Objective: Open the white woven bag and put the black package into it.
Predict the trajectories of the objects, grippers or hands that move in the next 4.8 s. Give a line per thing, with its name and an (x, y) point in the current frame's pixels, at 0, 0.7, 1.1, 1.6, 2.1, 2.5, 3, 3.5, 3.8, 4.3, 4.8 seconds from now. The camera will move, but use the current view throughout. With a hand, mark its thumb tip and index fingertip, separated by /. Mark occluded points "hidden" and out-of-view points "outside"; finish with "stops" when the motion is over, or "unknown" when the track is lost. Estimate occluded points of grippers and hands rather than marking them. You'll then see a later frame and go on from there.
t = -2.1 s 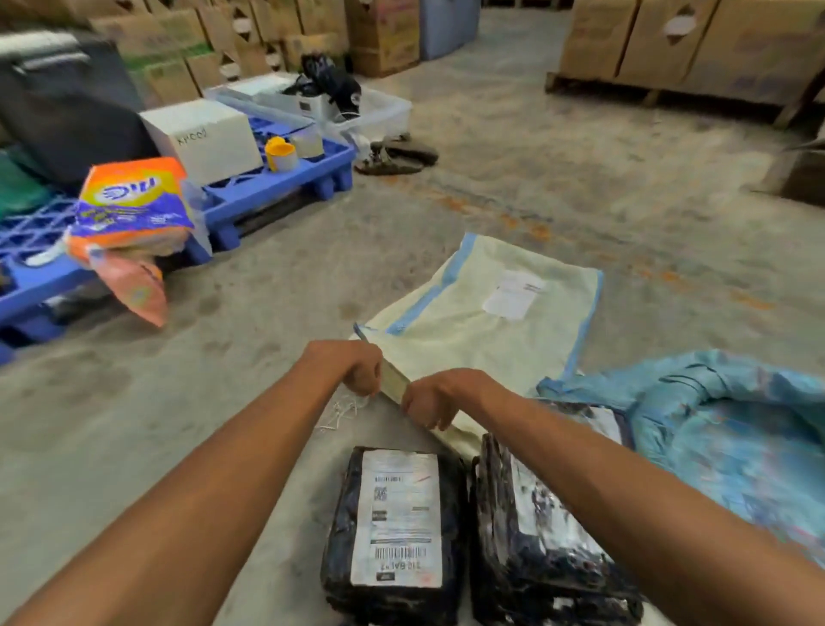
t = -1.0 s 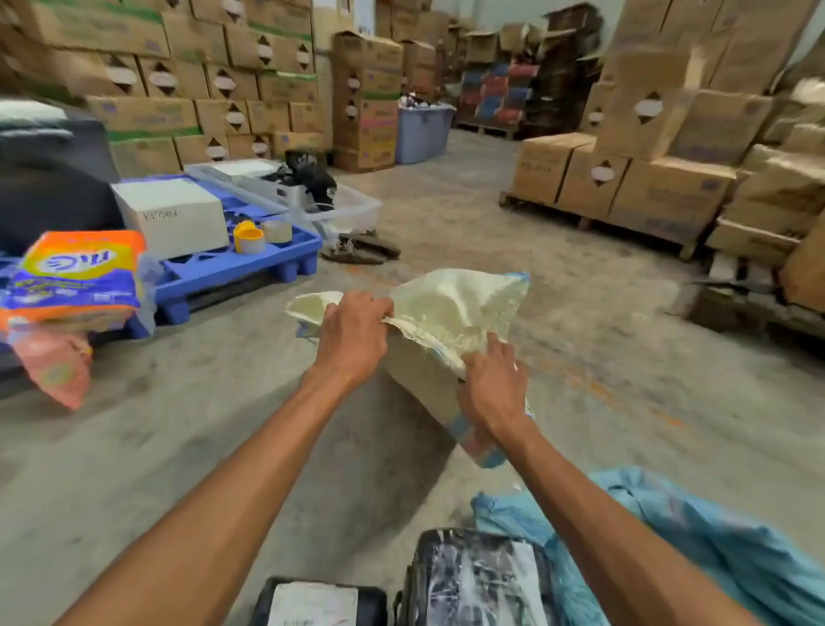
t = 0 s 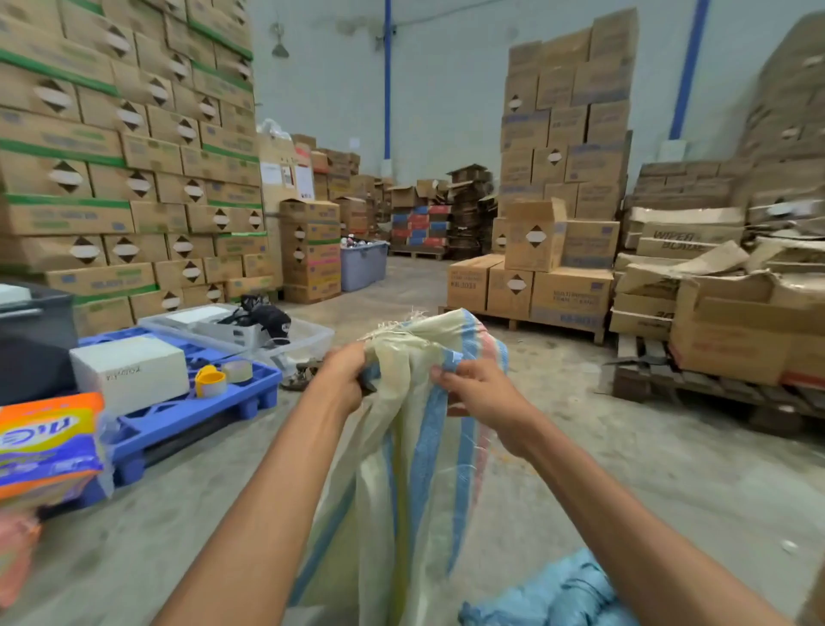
white woven bag with stripes: (400, 465) (394, 507) (383, 513) (392, 514) (374, 337) (388, 483) (415, 550) (406, 540) (411, 534) (415, 540) (410, 543)
left hand: (386, 348)/(383, 351) (387, 343)/(418, 371) (392, 389)/(385, 393) (352, 426)/(333, 430) (294, 232)/(283, 219) (249, 513)/(243, 501) (296, 485)/(302, 522) (269, 489)/(263, 492) (262, 484)/(242, 477) (225, 498)/(205, 495) (160, 563)/(164, 559)
right hand: (435, 370)/(429, 391) (407, 351)/(406, 403) (474, 403)/(471, 399) (430, 466)/(443, 463) (500, 246)/(492, 241) (543, 529)/(528, 514) (517, 553)/(529, 542) (533, 482)/(544, 491) (554, 459)/(556, 482) (585, 477)/(588, 489) (634, 526)/(629, 521)

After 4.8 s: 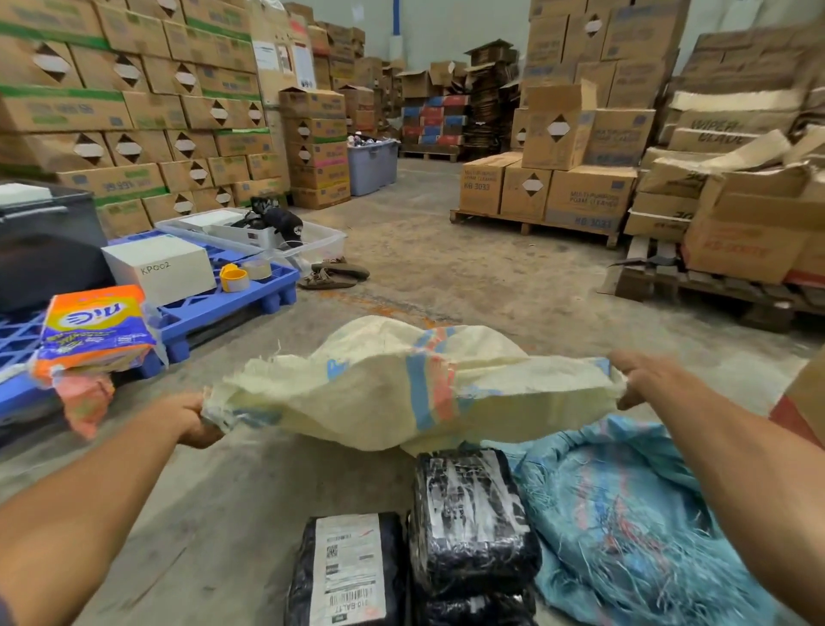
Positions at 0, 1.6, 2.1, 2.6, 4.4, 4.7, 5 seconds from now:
white woven bag with stripes: (415, 387) (408, 401) (397, 402) (402, 396) (403, 390) (382, 403) (388, 403)
left hand: (222, 399)/(224, 395) (292, 357)/(297, 349) (267, 412)/(248, 374) (254, 378)/(243, 373) (262, 362)/(266, 358) (227, 408)/(229, 406) (259, 378)/(246, 393)
right hand: (601, 378)/(596, 372) (534, 354)/(532, 361) (548, 373)/(563, 379) (560, 351)/(567, 345) (544, 341)/(547, 337) (553, 372)/(542, 374) (544, 359)/(528, 360)

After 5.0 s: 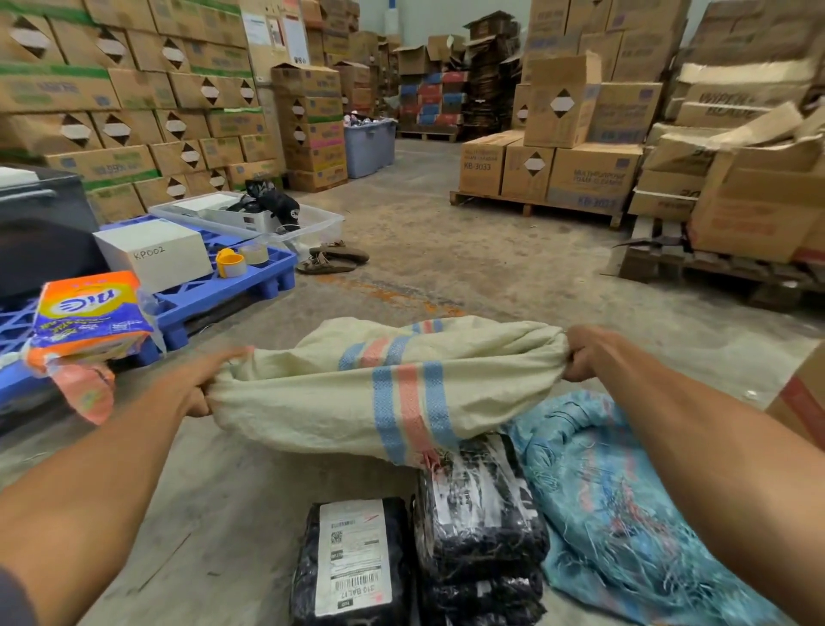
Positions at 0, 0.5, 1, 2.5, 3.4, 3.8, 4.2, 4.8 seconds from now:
white woven bag with stripes: (391, 387) (399, 383) (405, 384) (391, 381) (379, 370) (374, 367) (391, 346) (374, 345)
left hand: (258, 363)/(244, 378) (271, 380)/(262, 356) (290, 360)/(268, 355) (240, 363)/(228, 352) (240, 332)/(244, 349) (213, 348)/(189, 317) (278, 304)/(265, 310) (231, 312)/(223, 324)
right hand: (551, 340)/(534, 342) (558, 334)/(576, 331) (552, 329)/(557, 331) (499, 348)/(523, 338) (542, 311)/(518, 313) (495, 324)/(524, 310) (531, 317)/(529, 320) (514, 282)/(496, 310)

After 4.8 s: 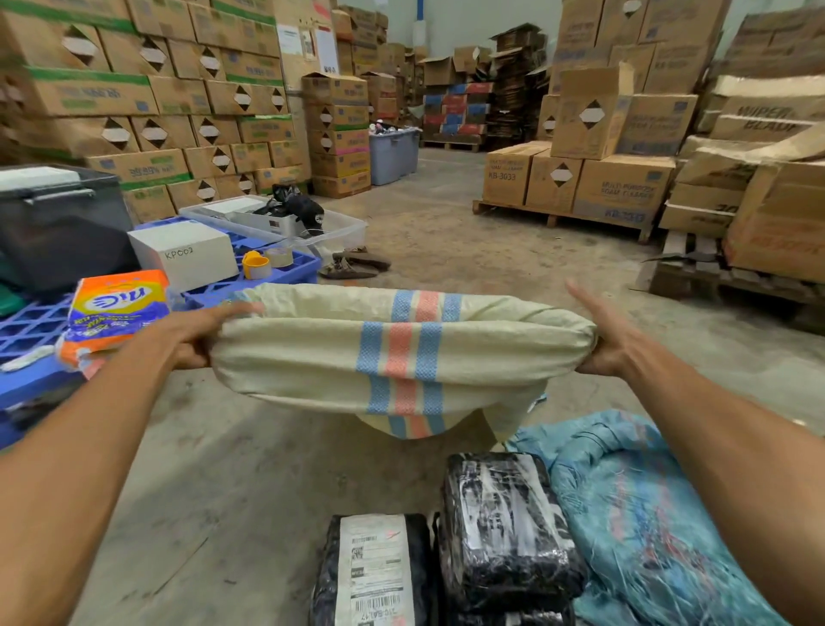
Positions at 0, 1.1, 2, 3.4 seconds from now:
left hand: (262, 316)/(252, 327) (223, 328)/(223, 326) (295, 329)/(299, 329) (309, 303)/(268, 315)
right hand: (554, 295)/(531, 323) (568, 322)/(548, 323) (547, 327)/(551, 331) (565, 340)/(567, 340)

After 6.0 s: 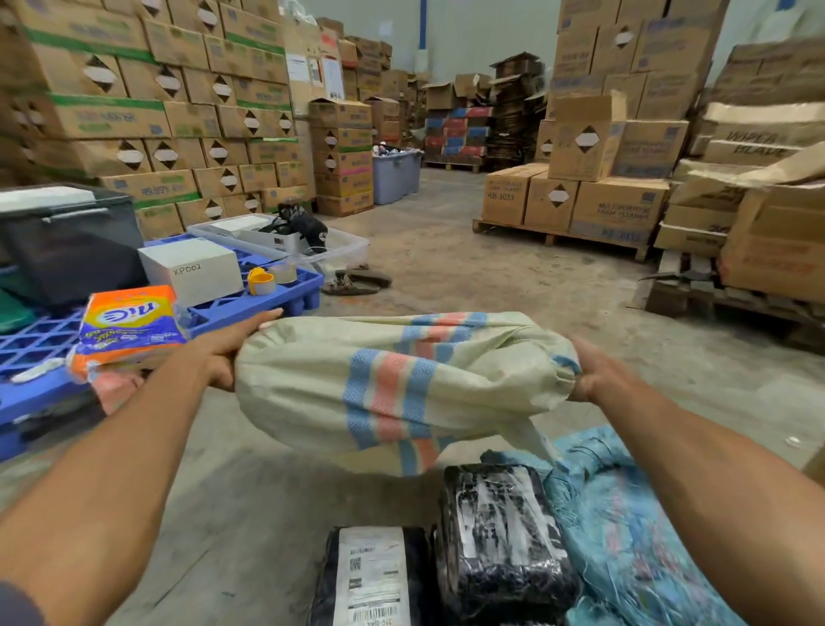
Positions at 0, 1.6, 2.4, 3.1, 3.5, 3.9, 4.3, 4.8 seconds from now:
white woven bag with stripes: (404, 385) (398, 364) (404, 360) (395, 364) (395, 370) (414, 361) (406, 375) (392, 389)
left hand: (290, 321)/(291, 342) (250, 343)/(252, 342) (326, 334)/(295, 338) (276, 324)/(283, 334) (317, 348)/(276, 318) (304, 350)/(338, 291) (307, 344)/(306, 320) (330, 388)/(327, 356)
right hand: (536, 337)/(511, 351) (519, 329)/(502, 343) (518, 346)/(527, 338) (527, 338)/(508, 339) (475, 366)/(500, 357) (510, 348)/(521, 351) (491, 347)/(514, 339) (469, 395)/(493, 363)

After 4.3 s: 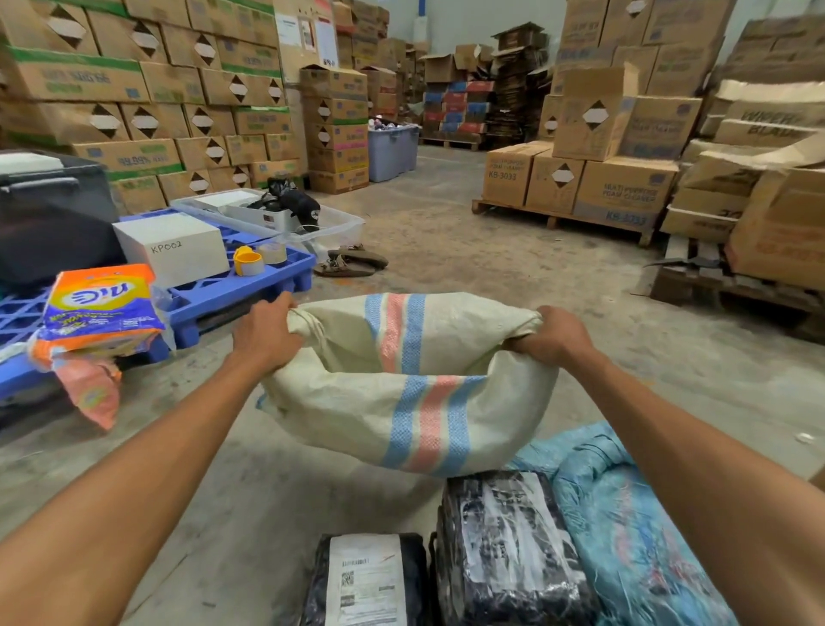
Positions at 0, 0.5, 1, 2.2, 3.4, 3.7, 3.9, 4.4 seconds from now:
white woven bag with stripes: (410, 381) (396, 406) (384, 418) (382, 420) (376, 433) stops
black package with white label: (366, 581) (366, 581) (366, 581) (366, 581) (366, 581) (373, 594) (383, 592) (365, 512)
black package with glossy taped label: (512, 545) (512, 545) (512, 545) (512, 545) (511, 532) (508, 532) (500, 520) (464, 489)
left hand: (295, 335)/(293, 308) (322, 381)/(318, 346) (372, 446)/(365, 440) (342, 445)/(361, 392) (355, 553)/(322, 600) (368, 570)/(356, 598) (378, 569)/(361, 596) (353, 466)/(340, 485)
right hand: (500, 341)/(526, 332) (472, 390)/(499, 356) (401, 429)/(400, 429) (418, 431)/(418, 386) (478, 498)/(529, 499) (477, 502)/(534, 528) (473, 499)/(524, 515) (442, 453)/(487, 447)

